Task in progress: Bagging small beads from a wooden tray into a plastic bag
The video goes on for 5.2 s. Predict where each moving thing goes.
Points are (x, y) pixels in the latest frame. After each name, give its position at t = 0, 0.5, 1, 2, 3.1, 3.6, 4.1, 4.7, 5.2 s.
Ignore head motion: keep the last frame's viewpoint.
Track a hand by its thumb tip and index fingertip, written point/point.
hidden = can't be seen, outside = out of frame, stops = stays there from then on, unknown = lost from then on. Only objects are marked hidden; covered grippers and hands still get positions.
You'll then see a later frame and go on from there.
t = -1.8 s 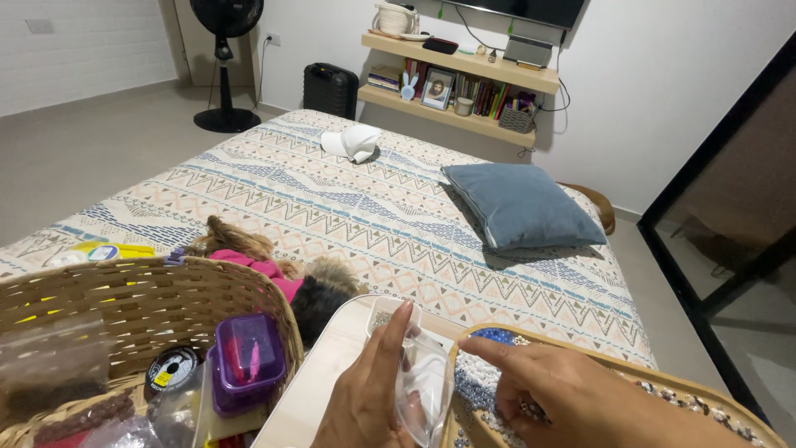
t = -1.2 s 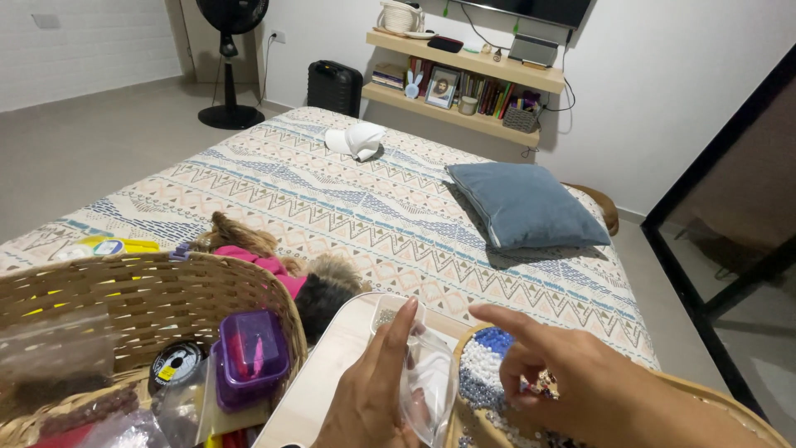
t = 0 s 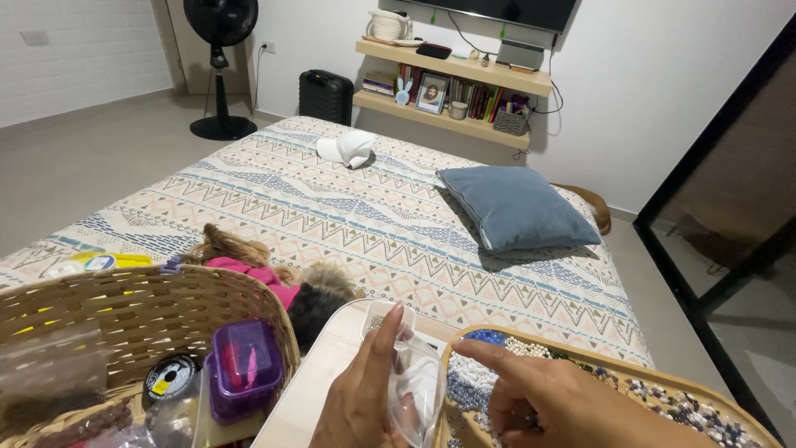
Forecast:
left hand: (398, 395)/(396, 306) (392, 399)/(396, 305) (397, 396)/(396, 308) (394, 401)/(396, 305) (391, 399)/(396, 307) (393, 400)/(395, 307) (391, 410)/(393, 305) (391, 400)/(395, 307) (389, 395)/(395, 308)
right hand: (505, 437)/(454, 344) (468, 383)/(425, 293) (534, 438)/(498, 341) outside/(485, 426) outside/(476, 415) outside/(477, 425) outside outside/(521, 419) outside/(513, 413)

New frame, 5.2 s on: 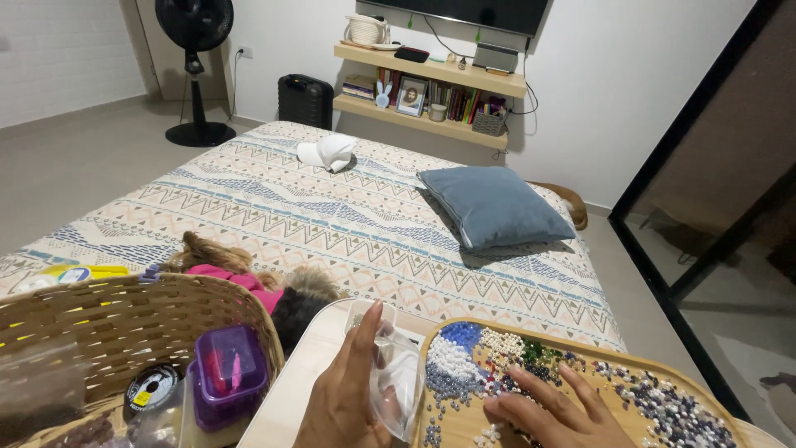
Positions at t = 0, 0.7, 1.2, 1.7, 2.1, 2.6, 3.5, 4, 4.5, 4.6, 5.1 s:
left hand: (371, 389)/(374, 304) (376, 390)/(376, 303) (367, 402)/(376, 305) (379, 395)/(379, 305) (384, 392)/(377, 305) (382, 393)/(378, 305) (385, 394)/(376, 307) (381, 397)/(372, 305) (370, 406)/(376, 306) (372, 402)/(375, 306) (372, 398)/(373, 306)
right hand: (498, 433)/(491, 400) outside/(493, 417) outside/(504, 408) outside/(475, 429) outside outside/(465, 440) (416, 373)/(410, 390) (406, 381)/(407, 377) outside outside (481, 389)/(452, 353)

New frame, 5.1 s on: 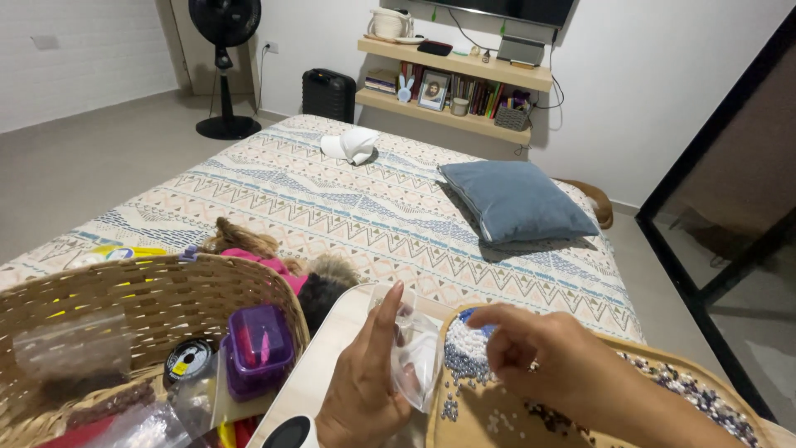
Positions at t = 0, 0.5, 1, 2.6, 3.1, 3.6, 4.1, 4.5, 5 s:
left hand: (393, 372)/(397, 286) (399, 368)/(397, 285) (403, 367)/(399, 288) (401, 366)/(398, 289) (412, 369)/(395, 283) (408, 371)/(395, 291) stops
right hand: (498, 369)/(470, 334) (516, 329)/(510, 298) (520, 438)/(495, 383) (503, 426)/(480, 385) unknown

